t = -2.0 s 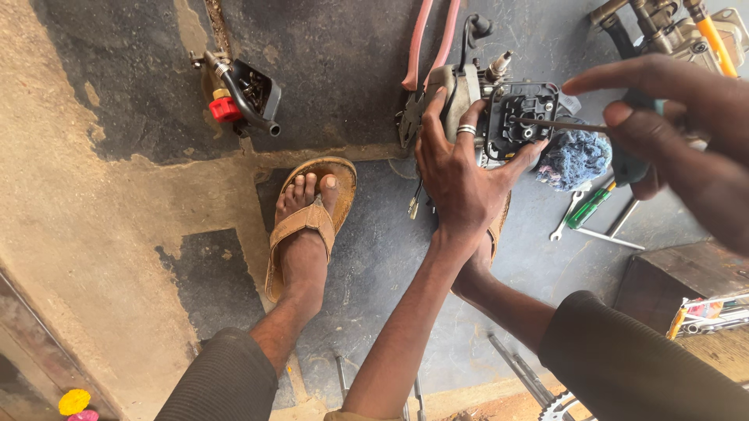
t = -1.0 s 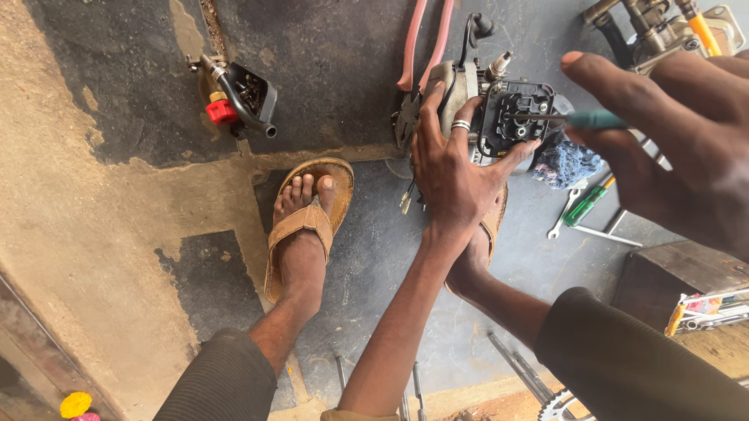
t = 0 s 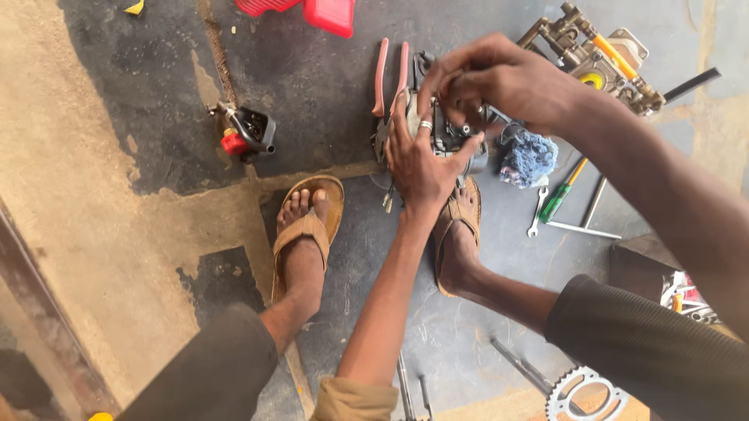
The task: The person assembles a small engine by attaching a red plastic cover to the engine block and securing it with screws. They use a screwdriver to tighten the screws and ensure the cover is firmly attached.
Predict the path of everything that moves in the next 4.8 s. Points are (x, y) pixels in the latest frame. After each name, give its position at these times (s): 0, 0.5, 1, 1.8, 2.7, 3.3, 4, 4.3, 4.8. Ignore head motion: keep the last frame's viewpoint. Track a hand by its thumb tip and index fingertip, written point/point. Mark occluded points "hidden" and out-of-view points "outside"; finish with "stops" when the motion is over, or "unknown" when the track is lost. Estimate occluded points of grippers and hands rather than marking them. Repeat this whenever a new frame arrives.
small metal engine block: (435, 131) (436, 127) (438, 127) (447, 130) (436, 128) (436, 131) (435, 130) (434, 147) (430, 128)
teal T-handle screwdriver: (470, 105) (476, 102) (473, 102) (528, 98) (477, 112) (509, 123) (512, 126) (445, 101) (465, 120)
left hand: (482, 139)/(429, 108) (471, 144)/(427, 119) (479, 141)/(423, 127) (483, 143)/(426, 126) (470, 140)/(420, 127) (475, 141)/(421, 136) (474, 141)/(423, 134) (474, 139)/(413, 115) (466, 136)/(422, 115)
right hand: (453, 100)/(431, 117) (512, 42)/(506, 38) (504, 32)/(486, 26) (549, 38)/(543, 39) (538, 47)/(527, 51) (526, 43)/(522, 55) (491, 70)/(488, 89) (443, 130)/(432, 145) (476, 46)/(472, 76)

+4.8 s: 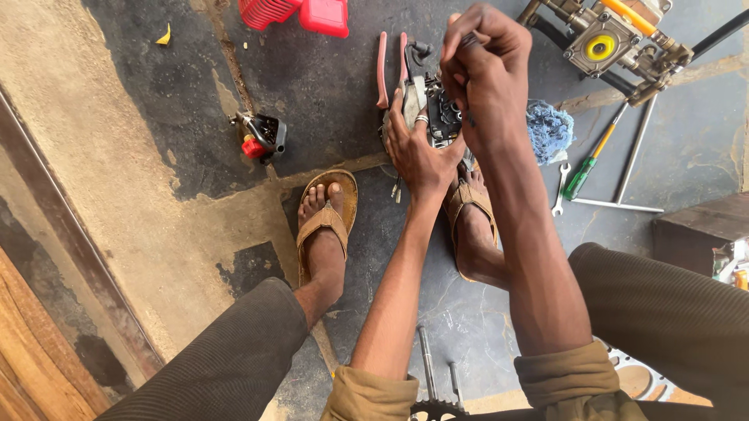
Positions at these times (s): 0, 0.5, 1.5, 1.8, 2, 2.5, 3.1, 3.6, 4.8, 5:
small metal engine block: (435, 117) (431, 114) (430, 127) (432, 129) (432, 137) (418, 149) (416, 142) (393, 156) (383, 120) (383, 119)
teal T-handle screwdriver: (466, 105) (488, 120) (514, 139) (506, 129) stops
left hand: (471, 122)/(427, 105) (466, 127)/(430, 112) (438, 130)/(411, 104) (437, 131)/(406, 102) (434, 148)/(395, 99) (410, 147)/(378, 124) (400, 188)/(370, 122) (374, 197)/(343, 139) (376, 167)/(328, 122) (376, 170)/(329, 120)
right hand: (454, 27)/(450, 57) (507, 26)/(492, 28) (511, 138)/(519, 114) (465, 167)/(479, 111) (449, 171)/(483, 105) (428, 188)/(452, 148) (406, 197)/(438, 172) (395, 229)/(408, 186) (403, 188)/(419, 155) (395, 188)/(419, 157)

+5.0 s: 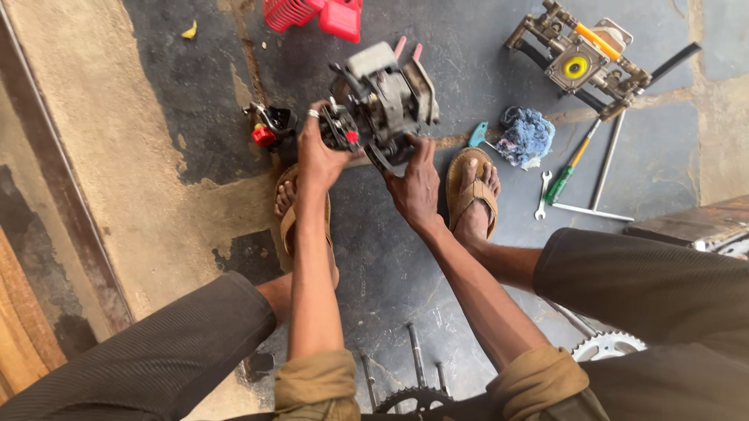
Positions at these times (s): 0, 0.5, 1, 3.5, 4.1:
small metal engine block: (382, 103) (386, 104) (383, 106) (359, 87) (357, 88)
red plastic engine cover: (312, 14) (312, 14) (312, 14) (484, 1) (431, 52)
left hand: (372, 151)/(333, 103) (382, 118)/(356, 76) (318, 103)/(309, 78) (326, 106)/(304, 82) (325, 105)/(301, 81)
right hand: (389, 168)/(412, 136) (392, 166)/(410, 137) (393, 163)/(414, 137) (416, 1)/outside (446, 73)/(391, 6)

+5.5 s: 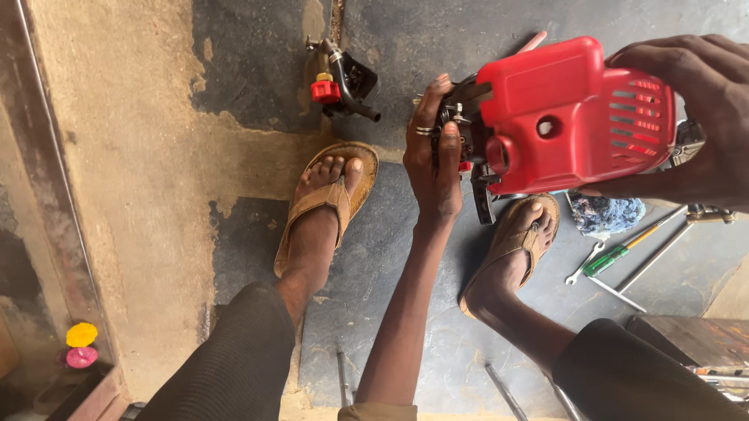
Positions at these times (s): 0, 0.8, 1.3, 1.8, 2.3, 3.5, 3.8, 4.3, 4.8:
red plastic engine cover: (571, 119) (561, 121) (560, 126) (556, 119) (548, 133) (554, 137) (550, 134) (544, 125) hidden
left hand: (448, 127)/(444, 91) (457, 130)/(450, 94) (480, 145)/(451, 93) (487, 145)/(447, 98) (480, 143)/(446, 107) (473, 134)/(449, 106) (474, 134)/(450, 107) (487, 140)/(441, 96) (504, 158)/(438, 95)
right hand: (588, 186)/(611, 61) (593, 191)/(610, 83) (589, 196)/(607, 88) (578, 114)/(604, 13) (543, 109)/(543, 72) (589, 72)/(577, 47) (561, 94)/(538, 67) (539, 62)/(528, 67) unknown

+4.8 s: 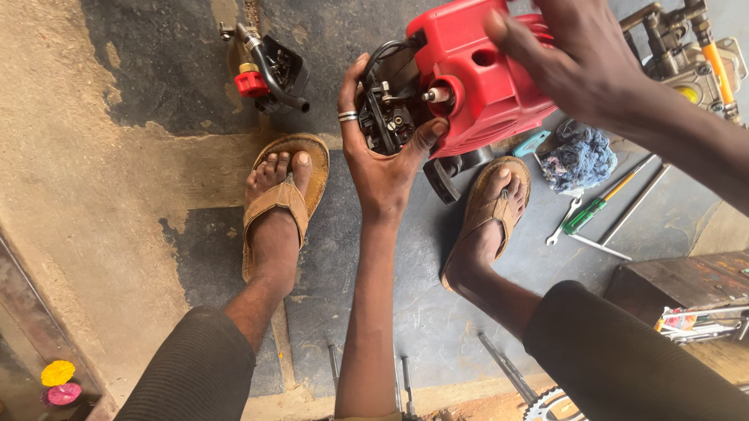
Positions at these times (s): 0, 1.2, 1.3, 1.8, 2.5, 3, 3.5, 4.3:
small metal engine block: (412, 111) (418, 121) (418, 120) (419, 127) (424, 125) (436, 125) (433, 126) (433, 120)
red plastic engine cover: hidden (489, 82) (488, 82) (491, 88) (495, 97) (502, 125) stops
left hand: (444, 135)/(368, 68) (444, 144)/(367, 79) (443, 143)/(366, 78) (449, 148)/(372, 82) (451, 151)/(380, 79) (453, 163)/(393, 92) (459, 163)/(396, 93) (463, 160)/(395, 97)

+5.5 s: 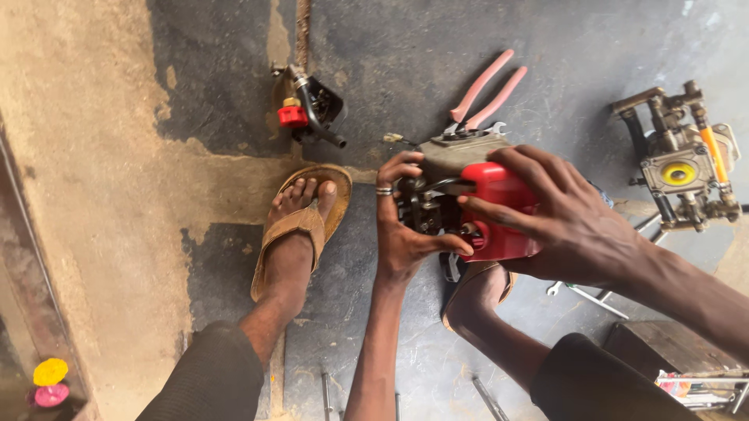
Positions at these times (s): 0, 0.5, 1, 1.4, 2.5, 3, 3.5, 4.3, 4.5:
red plastic engine cover: (509, 213) (505, 209) (503, 212) (510, 218) (525, 194) (515, 199) (501, 194) (515, 192) (519, 197)
left hand: (469, 246)/(419, 171) (437, 186)/(415, 176) (435, 185)/(411, 177) (437, 182)/(413, 173) (428, 168)/(416, 165) (428, 168)/(415, 165) (424, 168)/(408, 162) (464, 237)/(419, 158) (468, 238)/(424, 162)
right hand: (509, 273)/(456, 202) (506, 259)/(482, 193) (512, 264)/(483, 195) (525, 281)/(477, 207) (545, 271)/(482, 160) (524, 269)/(482, 168) (532, 262)/(475, 162) (558, 237)/(551, 126) (561, 242)/(549, 142)

